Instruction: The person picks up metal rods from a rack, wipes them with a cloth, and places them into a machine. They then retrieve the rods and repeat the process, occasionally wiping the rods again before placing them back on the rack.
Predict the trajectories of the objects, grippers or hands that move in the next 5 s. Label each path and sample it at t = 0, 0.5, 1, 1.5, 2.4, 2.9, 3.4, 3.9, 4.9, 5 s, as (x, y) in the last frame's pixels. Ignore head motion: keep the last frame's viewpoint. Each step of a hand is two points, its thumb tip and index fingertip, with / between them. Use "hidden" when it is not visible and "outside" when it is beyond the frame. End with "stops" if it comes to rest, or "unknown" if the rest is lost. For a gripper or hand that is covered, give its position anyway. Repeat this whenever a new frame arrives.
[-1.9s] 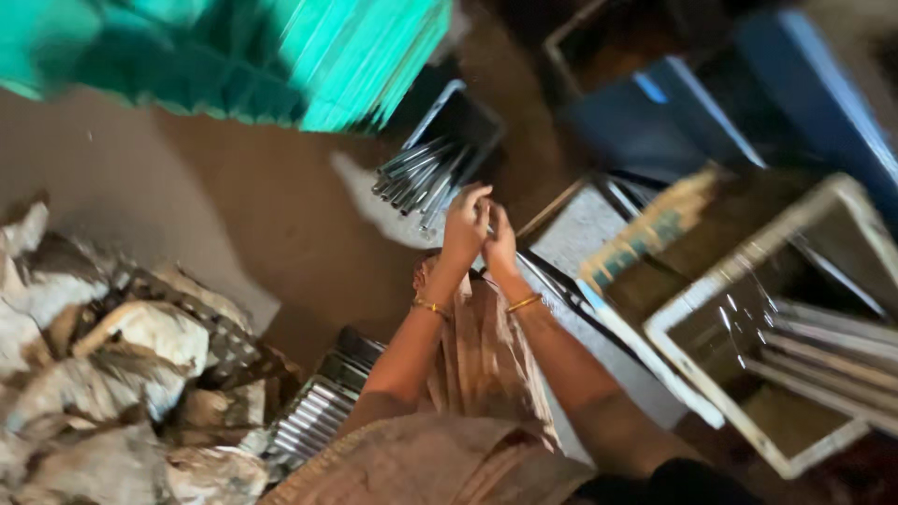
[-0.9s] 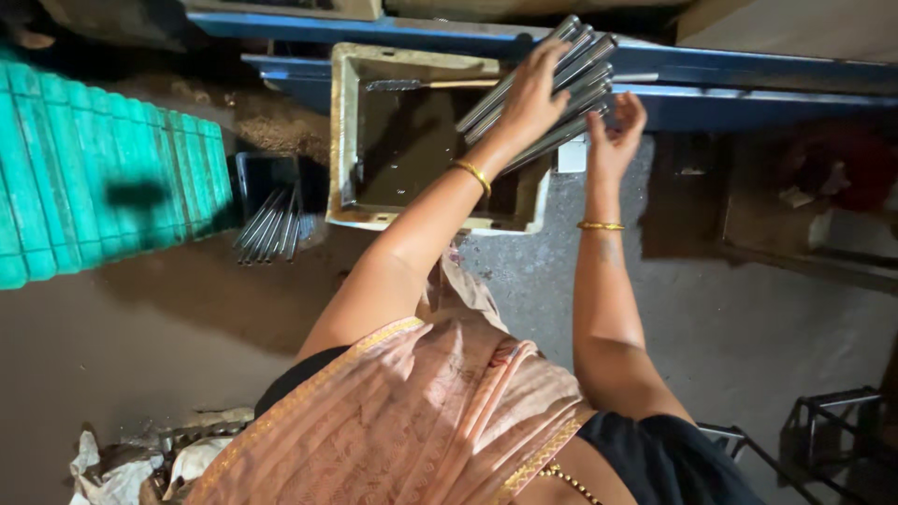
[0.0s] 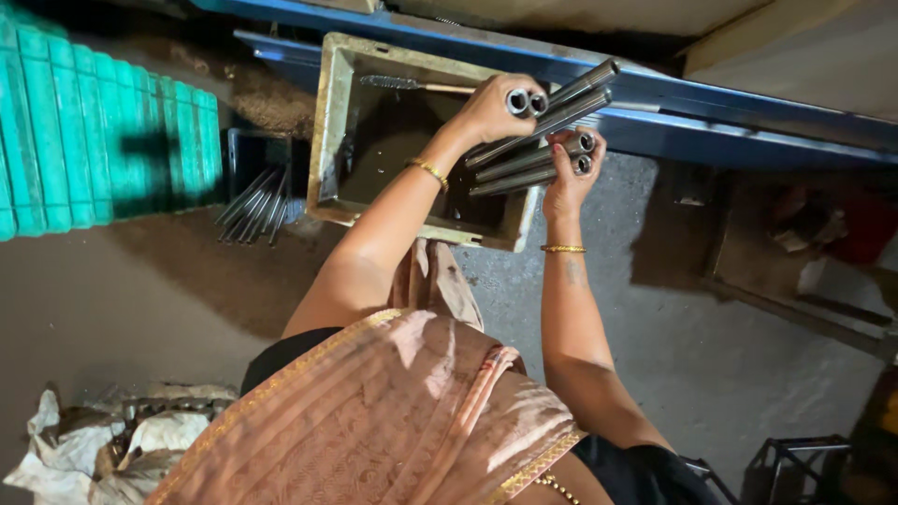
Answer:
pair of steel tubes: (522, 107) (430, 119) (351, 141) (62, 218) (210, 226) (245, 227) (230, 229) hidden hidden hidden
pair of steel tubes: (536, 166) (532, 158) (452, 165) (146, 224) (227, 177) (242, 197) (239, 209) hidden hidden hidden
pair of steel tubes: (556, 111) (556, 111) (556, 111) (556, 111) (556, 111) (556, 111) (556, 111) (556, 111) (616, 94) (618, 93)
left hand: (536, 122)/(542, 99) (463, 115)/(455, 101) (396, 126)/(381, 107) (119, 180)/(83, 169) (226, 208)/(217, 210) (258, 219)/(247, 223) (259, 230)/(240, 228) (255, 208)/(246, 199) (634, 78)/(634, 23) (640, 88)/(641, 37)
right hand: (552, 146)/(579, 132) (508, 149)/(526, 138) (442, 148)/(449, 131) (179, 190)/(153, 186) (227, 190)/(219, 175) (247, 212)/(226, 198) (249, 231)/(217, 209) (258, 210)/(252, 193) (591, 80)/(634, 65) (588, 77)/(628, 63)

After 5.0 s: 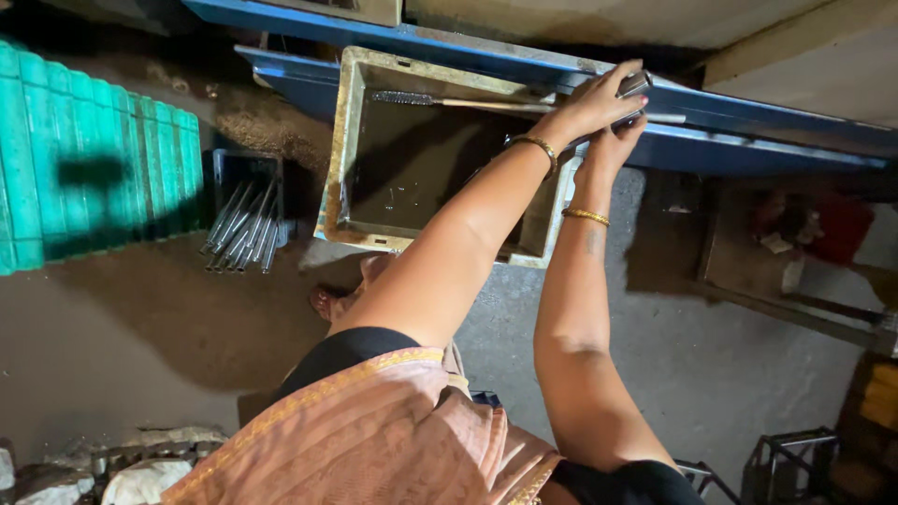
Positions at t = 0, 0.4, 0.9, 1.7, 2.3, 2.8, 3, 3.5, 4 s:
pair of steel tubes: (627, 102) (578, 137) (528, 141) (277, 184) (261, 196) (272, 220) (267, 228) hidden hidden
left hand: (658, 96)/(656, 47) (566, 143)/(571, 118) (497, 161)/(491, 126) (216, 207)/(173, 187) (227, 205)/(215, 193) (245, 225)/(244, 209) (244, 232)/(236, 216) (272, 278)/(268, 270) (169, 180)/(216, 133)
right hand: (604, 87)/(643, 72) (548, 151)/(584, 128) (491, 163)/(507, 135) (190, 207)/(181, 188) (244, 202)/(230, 191) (255, 218)/(238, 214) (258, 231)/(242, 224) (301, 270)/(292, 255) (329, 156)/(302, 121)

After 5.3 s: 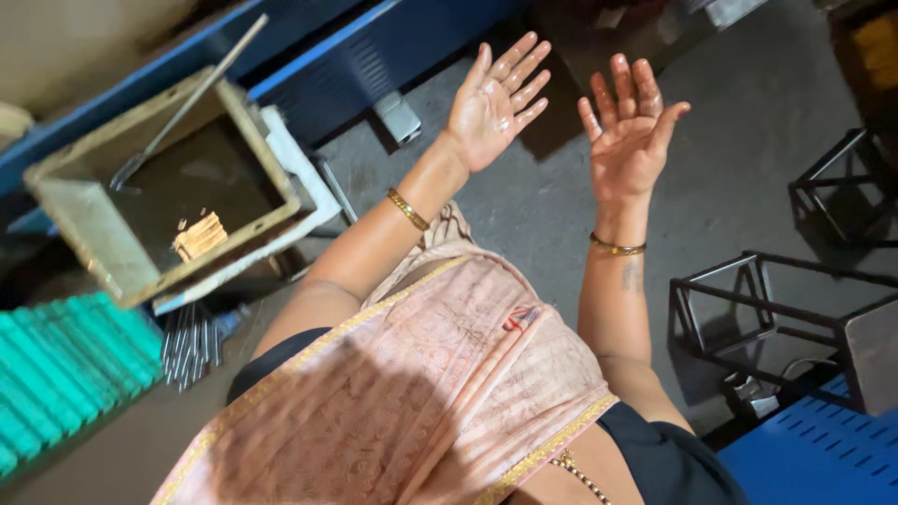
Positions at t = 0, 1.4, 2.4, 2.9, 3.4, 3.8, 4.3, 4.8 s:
left hand: (485, 45)/(535, 33) outside outside outside outside outside outside outside
right hand: (685, 106)/(640, 60) outside outside outside outside outside outside outside

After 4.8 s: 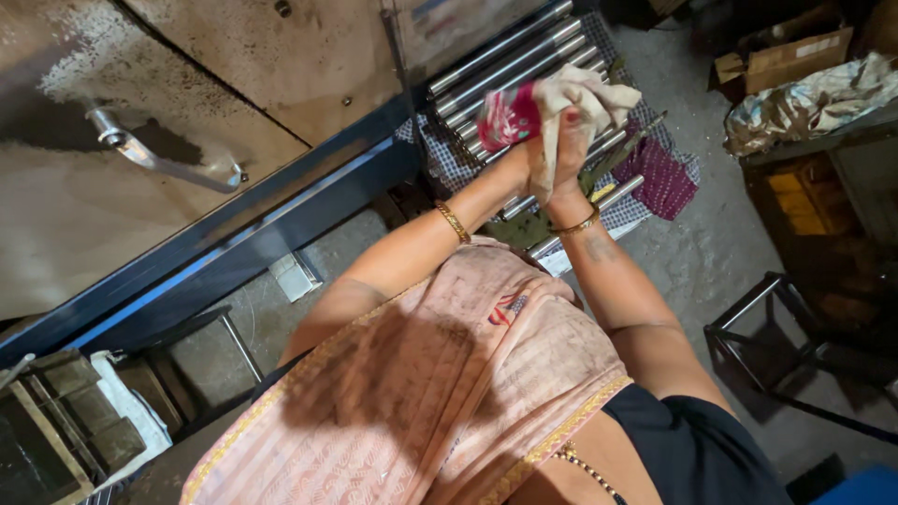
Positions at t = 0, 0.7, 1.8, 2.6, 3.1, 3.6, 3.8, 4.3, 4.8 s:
beige and pink rag: (553, 112) (557, 88) (454, 173) (427, 270) (318, 293) (246, 299) (202, 319) (355, 242) (399, 247)
single steel tube: (589, 213) (589, 213) (582, 222) (482, 236) (337, 325) (315, 351) (329, 322) (303, 275) (259, 275)
left hand: (560, 110)/(572, 114) (554, 108)/(564, 112) (470, 155)/(471, 149) (450, 251)/(449, 252) (308, 264)/(316, 276) (196, 295)/(210, 293) (190, 302)/(200, 296) (350, 236)/(351, 223) (406, 239)/(405, 219)
right hand: (575, 115)/(560, 85) (558, 131)/(557, 74) (542, 232)/(546, 239) (495, 306)/(507, 278) (400, 321)/(384, 301) (414, 351)/(399, 321) (425, 342)/(418, 307) (423, 247)/(391, 227) (375, 315)/(344, 256)

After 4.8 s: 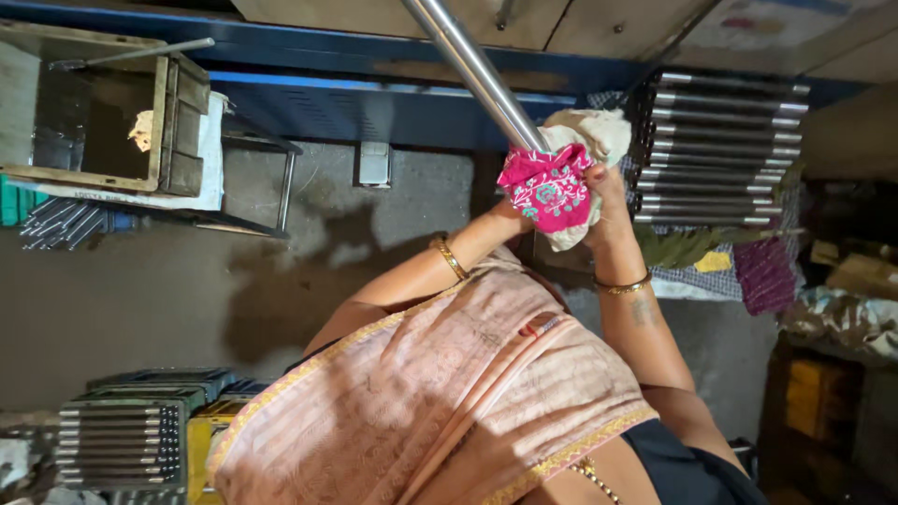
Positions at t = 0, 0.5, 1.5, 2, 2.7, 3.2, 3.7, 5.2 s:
beige and pink rag: (564, 175) (524, 225) (769, 206) (747, 154) stops
single steel tube: (498, 98) (484, 153) (493, 141) (500, 157) (610, 90) (562, 7) (641, 46) (855, 286)
cleaning rod with olive green cloth: (676, 245) (676, 245) (676, 245) (658, 258) (699, 243) (734, 176) (652, 207) outside
left hand: (578, 172)/(583, 158) (493, 220)/(510, 203) (471, 102)/(471, 125) (485, 119)/(483, 137) (620, 58)/(605, 77) outside (684, 16)/(653, 38) (766, 295)/(764, 280)
right hand: (603, 179)/(568, 133) (531, 226)/(530, 194) (769, 211)/(786, 199) (733, 207)/(751, 218) (771, 215)/(777, 211) (768, 192)/(766, 168) (640, 190)/(641, 174) outside

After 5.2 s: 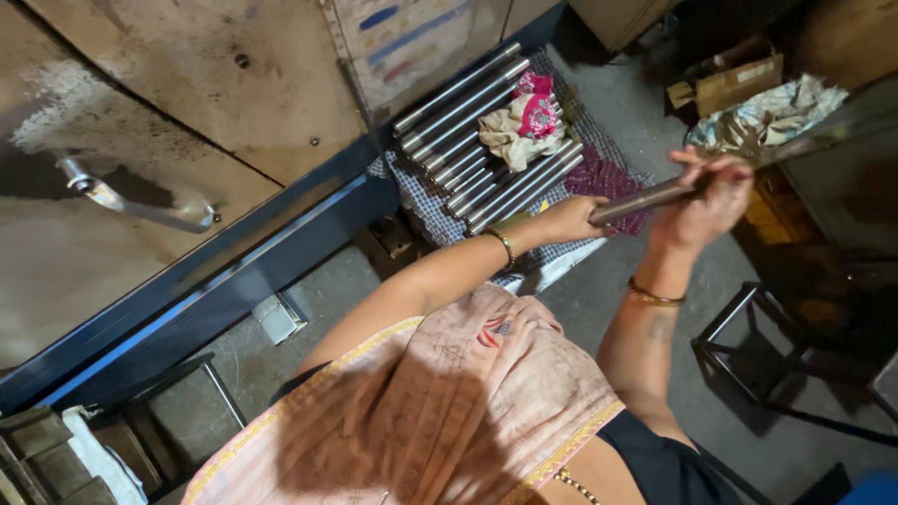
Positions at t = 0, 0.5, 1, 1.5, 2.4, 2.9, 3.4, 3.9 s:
single steel tube: (666, 192) (561, 230) (248, 321) (266, 290) (256, 438) (225, 467) outside outside
cleaning rod with olive green cloth: (765, 157) (660, 190) (536, 251) (500, 237) stops
left hand: (617, 237)/(609, 220) (542, 242)/(543, 235) (272, 323)/(264, 318) (272, 299)/(255, 290) (296, 415)/(282, 397) (261, 459)/(247, 468) outside outside
right hand: (744, 170)/(717, 167) (730, 155)/(715, 154) (647, 186)/(639, 193) (526, 91)/(520, 90) (259, 483)/(214, 478) outside/(127, 501) outside outside

